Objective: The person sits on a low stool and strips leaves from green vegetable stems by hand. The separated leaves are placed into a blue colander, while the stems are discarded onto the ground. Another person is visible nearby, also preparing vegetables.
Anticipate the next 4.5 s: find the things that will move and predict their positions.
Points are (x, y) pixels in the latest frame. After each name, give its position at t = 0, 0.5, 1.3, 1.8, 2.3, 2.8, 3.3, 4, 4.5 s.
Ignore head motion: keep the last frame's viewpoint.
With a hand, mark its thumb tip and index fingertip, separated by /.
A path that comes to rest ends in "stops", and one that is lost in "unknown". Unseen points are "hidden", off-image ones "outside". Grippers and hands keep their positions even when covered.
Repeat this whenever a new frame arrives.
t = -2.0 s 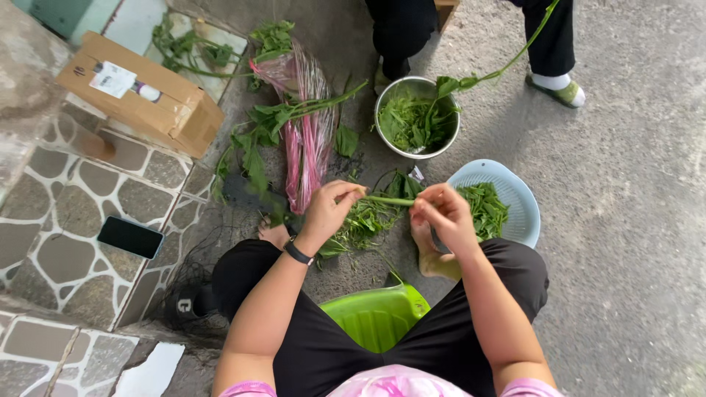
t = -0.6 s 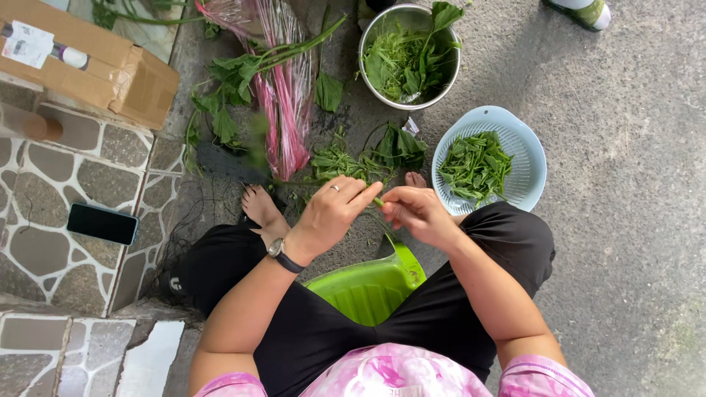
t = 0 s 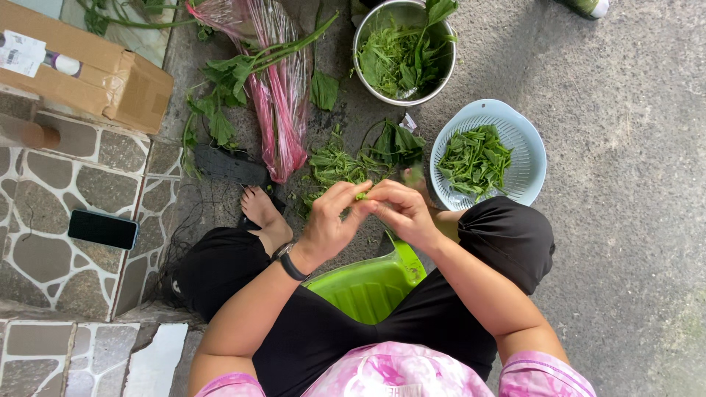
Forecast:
leafy green vegetable stem: (362, 196) (363, 200) (362, 200) (357, 189) (353, 193) (349, 186) (346, 183) (347, 179) (338, 171)
left hand: (371, 204)/(371, 183) (360, 191)/(368, 191) (346, 183)/(358, 187) (361, 192)/(367, 181) (351, 183)/(355, 181) (357, 189)/(361, 181) (349, 180)/(354, 181) (354, 183)/(360, 181) (351, 179)/(352, 178)
right hand: (365, 204)/(360, 201) (363, 206)/(361, 205) (369, 213)/(372, 218) (362, 206)/(358, 202) (356, 211)/(359, 214) (355, 201)/(350, 200) (353, 206)/(358, 210) (351, 212)/(354, 218) (353, 202)/(348, 205)

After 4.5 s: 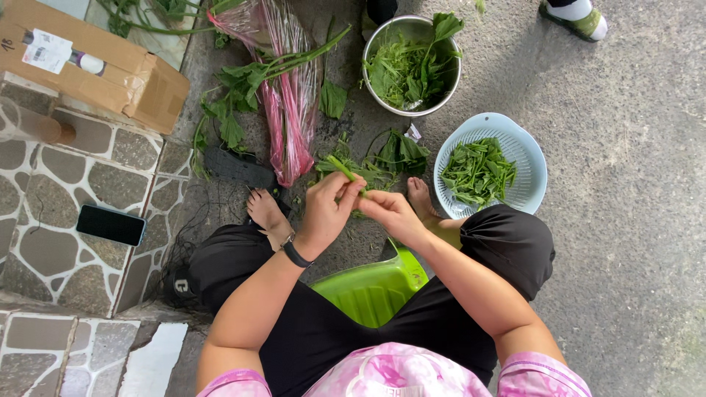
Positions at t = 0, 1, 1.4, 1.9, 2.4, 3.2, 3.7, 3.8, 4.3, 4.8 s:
leafy green vegetable stem: (347, 174) (374, 188) (373, 190) (374, 194) (371, 200) (363, 190) (358, 193) (358, 191) (319, 183) (341, 193)
left hand: (360, 181)/(361, 181) (362, 186)/(383, 176) (366, 193)/(384, 187) (370, 209)/(383, 178) (360, 192)/(376, 186) (365, 185)/(371, 177) (356, 178)/(366, 176) (346, 175)/(359, 177) (302, 148)/(313, 136) (334, 180)/(354, 167)
right hand: (360, 204)/(355, 207) (396, 197)/(392, 182) (399, 199)/(393, 196) (377, 196)/(378, 190) (375, 203)/(376, 199) (373, 197)/(372, 195) (372, 196)/(368, 196) (373, 199)/(373, 207) (397, 193)/(395, 203) (357, 216)/(352, 200)

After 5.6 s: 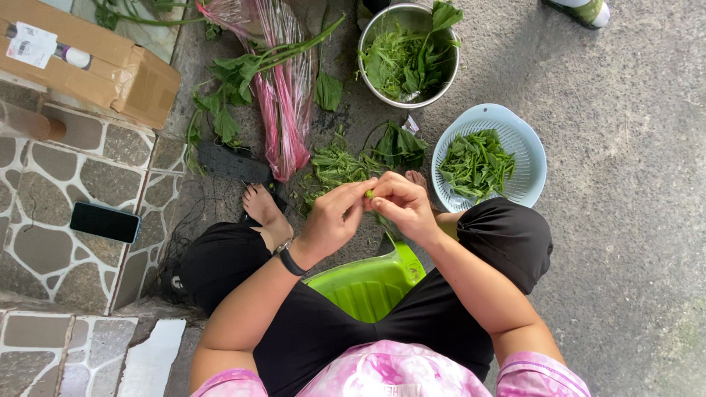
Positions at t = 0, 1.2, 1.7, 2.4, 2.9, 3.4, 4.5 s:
leafy green vegetable stem: (368, 195) (363, 202) (359, 200) (364, 191) (353, 186) stops
left hand: (361, 197)/(377, 181) (359, 188)/(363, 187) (352, 184)/(356, 184) (366, 192)/(373, 179) (355, 185)/(362, 179) (350, 184)/(357, 179) (346, 182)/(358, 175)
right hand: (369, 203)/(368, 202) (367, 211)/(370, 212) (366, 215)/(371, 218) (361, 201)/(354, 201) (355, 204)/(351, 205) (353, 207)/(355, 215) (359, 204)/(359, 199)

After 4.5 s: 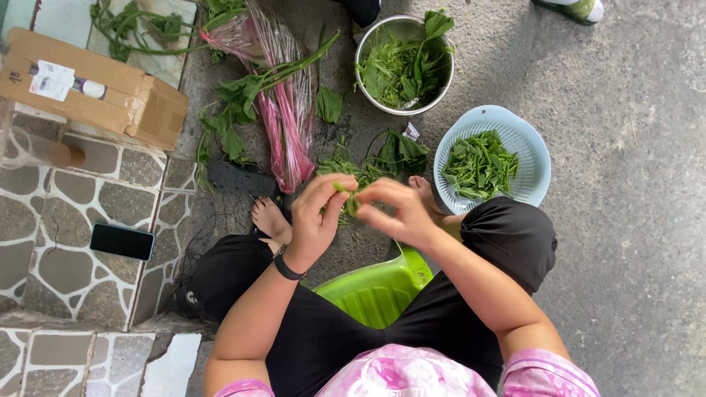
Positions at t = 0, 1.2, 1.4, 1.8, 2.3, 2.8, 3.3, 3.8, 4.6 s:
leafy green vegetable stem: (347, 195) (380, 199) (374, 205) (375, 197) (366, 190) (370, 195) stops
left hand: (343, 188)/(355, 181) (379, 214)/(375, 197) (378, 214)/(375, 202) (372, 202)/(378, 198) (365, 197)/(370, 186) (363, 197)/(353, 155) (364, 199)/(363, 175) (374, 207)/(374, 190) (354, 186)/(361, 183)
right hand: (359, 209)/(358, 204) (393, 191)/(394, 189) (475, 146)/(472, 140) (387, 202)/(383, 193) (384, 189)/(382, 195) (391, 194)/(372, 187) (374, 209)/(378, 208) (369, 206)/(377, 208) (373, 206)/(385, 211)

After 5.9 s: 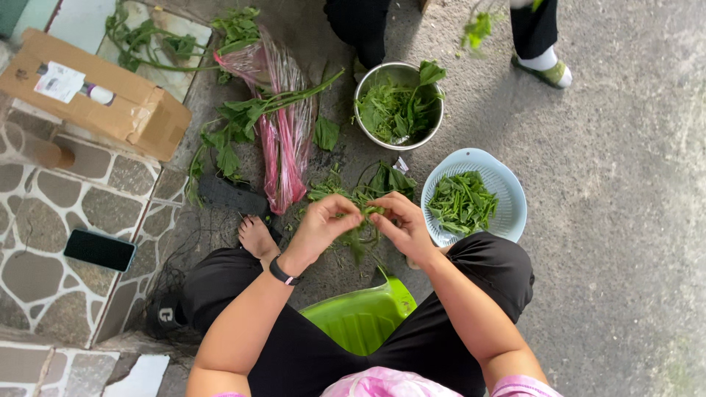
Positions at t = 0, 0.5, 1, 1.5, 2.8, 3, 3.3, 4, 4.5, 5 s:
leafy green vegetable stem: (365, 214) (358, 216) (372, 188) (388, 243) (362, 194) (294, 188) (295, 191) (261, 197) (284, 180) (363, 217)
left hand: (361, 216)/(360, 210) (347, 200)/(350, 193) (521, 208)/(519, 196) (376, 231)/(388, 209) (350, 190)/(366, 182) (346, 196)/(364, 188) (345, 205)/(361, 194) (317, 191)/(327, 184) (343, 205)/(360, 205) (350, 207)/(372, 200)
right hand: (372, 214)/(369, 203) (366, 225)/(369, 217) (355, 214)/(352, 213) (397, 224)/(390, 222) (376, 198)/(371, 195) (373, 200)/(374, 187) (369, 209)/(365, 202) (420, 203)/(405, 202) (366, 220)/(363, 215) (364, 221)/(361, 224)

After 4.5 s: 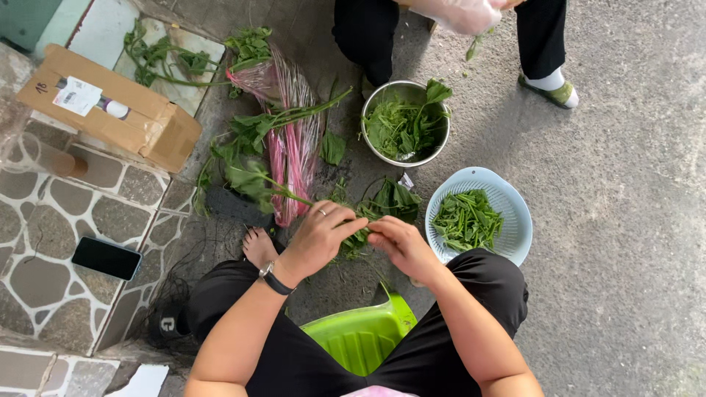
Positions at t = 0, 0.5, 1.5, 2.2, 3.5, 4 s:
leafy green vegetable stem: (289, 195) (367, 234) (370, 240) (370, 243) (356, 234) (377, 239)
left hand: (347, 222)/(364, 222) (354, 224)/(375, 218) (361, 226)/(370, 229) (355, 223)/(365, 224) (362, 225)/(367, 217) (374, 237)/(376, 229)
right hand: (369, 238)/(367, 232) (368, 238)/(364, 241) (369, 245)/(369, 243) (372, 249)/(371, 252) (358, 246)/(358, 239) (379, 238)/(381, 236)

